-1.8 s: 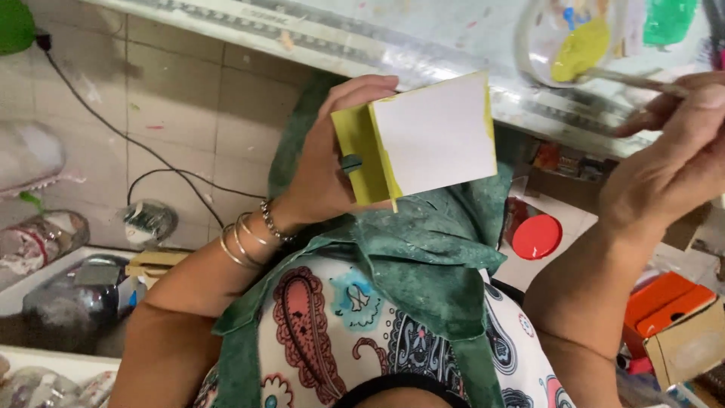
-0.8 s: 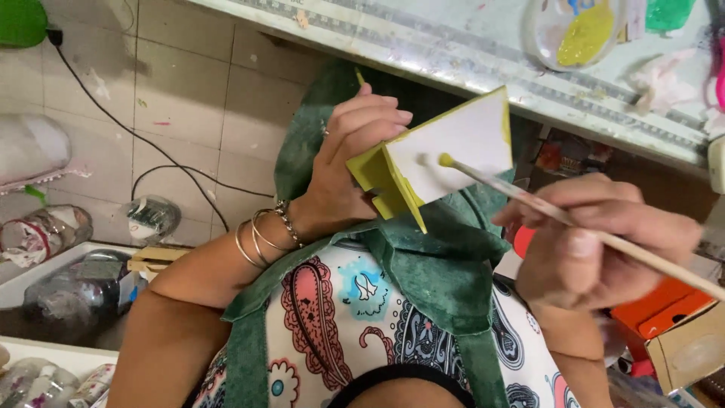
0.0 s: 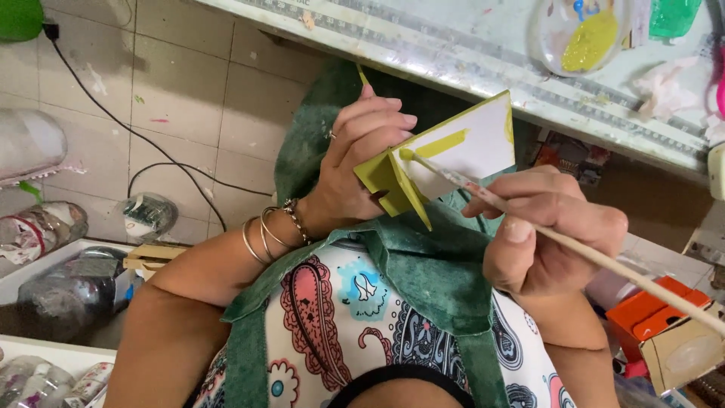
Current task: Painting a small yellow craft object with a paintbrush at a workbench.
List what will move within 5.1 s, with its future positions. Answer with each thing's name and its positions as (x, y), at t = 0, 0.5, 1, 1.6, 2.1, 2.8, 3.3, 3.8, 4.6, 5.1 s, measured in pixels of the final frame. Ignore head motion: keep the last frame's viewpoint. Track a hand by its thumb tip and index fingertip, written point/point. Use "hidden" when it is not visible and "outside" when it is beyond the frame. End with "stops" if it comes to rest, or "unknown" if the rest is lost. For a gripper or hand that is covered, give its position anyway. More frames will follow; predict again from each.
yellow and white cardboard box piece: (437, 159) (437, 152) (437, 149) (435, 134) (431, 128) (430, 125) (422, 120) (433, 140) (439, 149) (440, 155)
long wooden paintbrush: (561, 240) (604, 260) (523, 302) (533, 304) outside outside (689, 79) (565, 256) (559, 236) (560, 178)
left hand: (411, 172)/(405, 132) (420, 162)/(403, 126) (414, 161)/(402, 125) (422, 160)/(398, 108) (425, 165)/(394, 103) (423, 169)/(393, 100) (426, 161)/(389, 88) (422, 158)/(400, 113) (425, 161)/(408, 122) (430, 173)/(412, 124)
right hand: (511, 210)/(495, 226) (563, 220)/(554, 225) (469, 297)/(479, 262) (490, 293)/(490, 264) outside/(719, 81) outside/(719, 80) (714, 88)/(689, 83) (515, 221)/(508, 226) (534, 214)/(518, 224) (524, 156)/(500, 184)

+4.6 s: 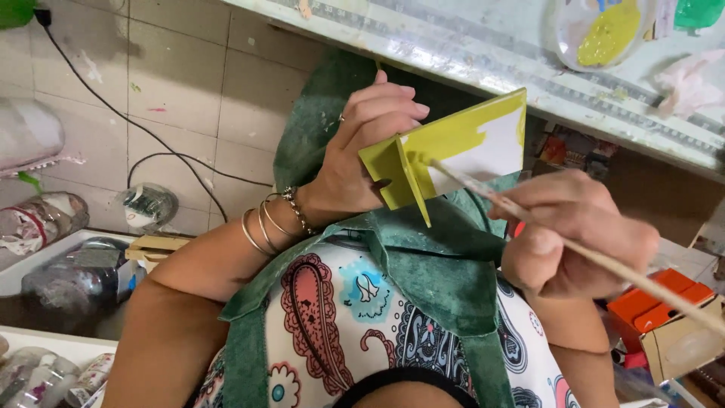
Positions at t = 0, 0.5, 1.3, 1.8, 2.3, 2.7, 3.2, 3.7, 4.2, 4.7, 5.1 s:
long wooden paintbrush: (572, 245) (577, 188) (592, 215) (639, 228) (595, 293) (641, 256) (683, 217) (668, 213) (637, 240) (638, 235) (603, 268)
right hand: (546, 223)/(528, 230) (541, 165)/(512, 190) (546, 187)/(517, 205) (633, 206)/(603, 216) (530, 237)/(634, 266) (622, 227)/outside (681, 203)/(719, 220) (660, 210)/(714, 239) (609, 214)/(707, 236) (624, 202)/(675, 216) (559, 221)/(639, 222)

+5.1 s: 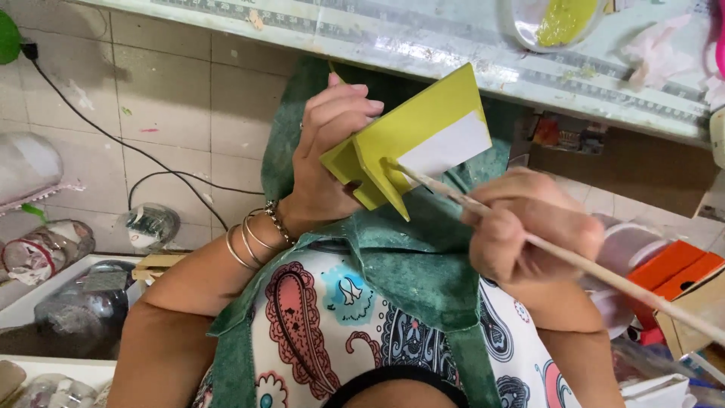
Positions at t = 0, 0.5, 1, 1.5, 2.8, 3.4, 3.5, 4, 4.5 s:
yellow and white cardboard box piece: (408, 139) (406, 137) (404, 136) (406, 137) (404, 131) (399, 122) (395, 124) (395, 121) (396, 135)
long wooden paintbrush: (561, 253) (575, 172) (599, 153) (507, 287) (519, 269) (512, 305) (532, 249) (523, 260) (512, 209)
left hand: (391, 157)/(370, 118) (393, 158)/(367, 118) (389, 149)/(365, 119) (388, 156)/(365, 117) (377, 195)/(362, 87) (382, 185)/(357, 83) (377, 189)/(354, 85) (375, 188)/(352, 82) (371, 199)/(355, 90)
right hand: (520, 208)/(586, 204) (596, 154)/(594, 167) (621, 158)/(612, 156) (458, 247)/(454, 234) (486, 266)/(483, 264) (495, 310)/(488, 294) (529, 255)/(527, 267) (498, 257)/(489, 259) (502, 206)/(500, 191)

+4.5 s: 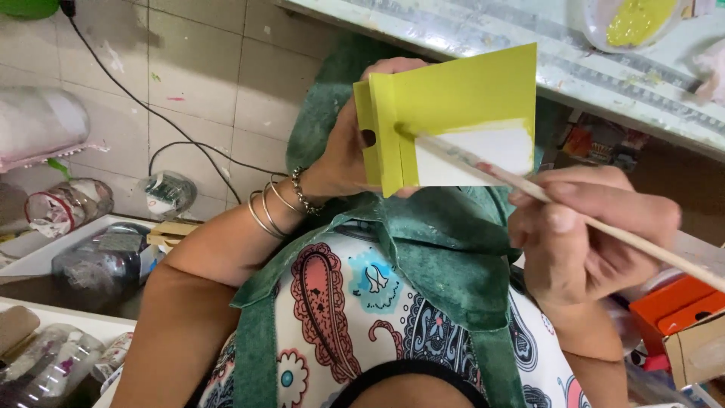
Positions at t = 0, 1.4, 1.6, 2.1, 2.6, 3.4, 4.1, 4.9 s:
yellow and white cardboard box piece: (449, 122) (453, 170) (450, 164) (455, 168) (455, 164) (455, 165) (460, 172) (458, 178)
long wooden paintbrush: (572, 211) (604, 143) (589, 163) (572, 202) (591, 165) (595, 134) (579, 194) (609, 119)
left hand: (413, 187)/(412, 71) (390, 213)/(430, 107) (391, 208)/(421, 110) (395, 210)/(444, 108) (396, 208)/(428, 114) (397, 210)/(435, 108) (407, 215)/(453, 110) (399, 220)/(447, 121)
right hand: (563, 207)/(560, 191) (664, 159)/(647, 157) (642, 182)/(619, 181) (607, 198)/(605, 201) (624, 192)/(619, 189) (662, 154)/(643, 156) (621, 190)/(616, 200) (681, 120)/(663, 139)

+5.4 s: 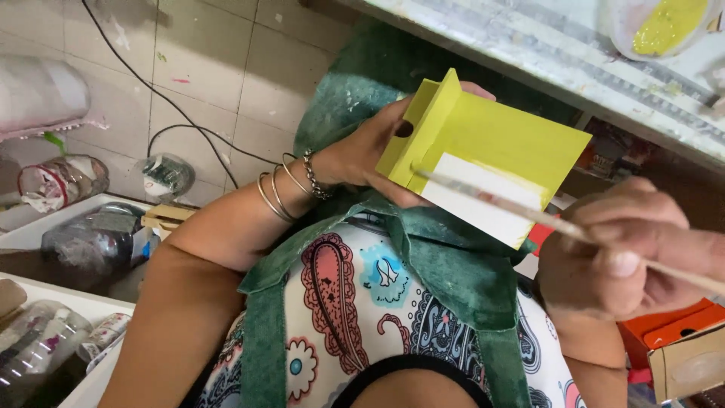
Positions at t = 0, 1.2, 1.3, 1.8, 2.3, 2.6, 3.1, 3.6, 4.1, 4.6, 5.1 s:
yellow and white cardboard box piece: (480, 156) (483, 147) (483, 147) (483, 143) (492, 150) (491, 155) (490, 158) (491, 162) (488, 135) (483, 122) (476, 128)
long wooden paintbrush: (578, 232) (576, 260) (576, 273) (572, 284) (629, 234) (661, 182) (662, 199) (702, 174) outside outside hidden
left hand: (432, 204)/(481, 102) (426, 198)/(478, 91) (421, 200)/(471, 90) (424, 197)/(473, 87) (441, 202)/(485, 92) (443, 210)/(487, 100) (444, 210)/(487, 100) (450, 207)/(492, 100) (459, 189)/(488, 81) (461, 171)/(477, 73) (454, 180)/(451, 75)
right hand: (611, 237)/(596, 242) (604, 287)/(606, 276) (607, 293)/(607, 287) (602, 292)/(606, 297) (717, 240)/(676, 250) outside/(702, 225) outside/(700, 247) outside outside outside outside

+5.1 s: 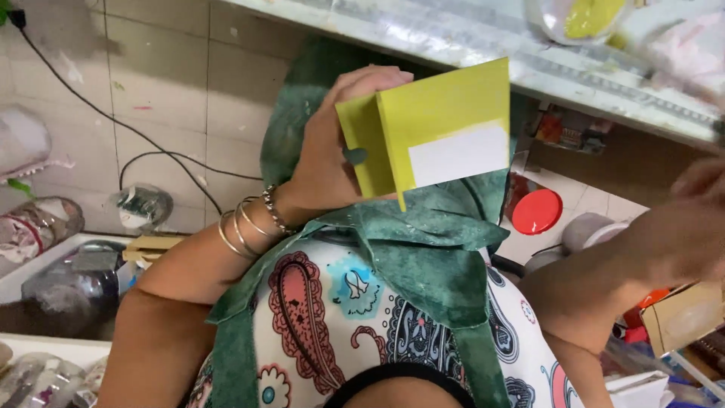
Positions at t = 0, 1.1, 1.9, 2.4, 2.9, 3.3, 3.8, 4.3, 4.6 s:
yellow and white cardboard box piece: (428, 131) (423, 123) (417, 124) (421, 125) (418, 120) (425, 116) stops
long wooden paintbrush: hidden (650, 267) hidden hidden hidden outside outside outside outside
left hand: (416, 185)/(395, 82) (413, 143)/(378, 105) (399, 145)/(370, 100) (419, 160)/(379, 96) (422, 164)/(373, 97) (417, 163)/(384, 89) (421, 163)/(389, 85) (425, 166)/(389, 86) (437, 175)/(405, 91)
right hand: outside/(709, 224) (647, 281)/outside outside unknown

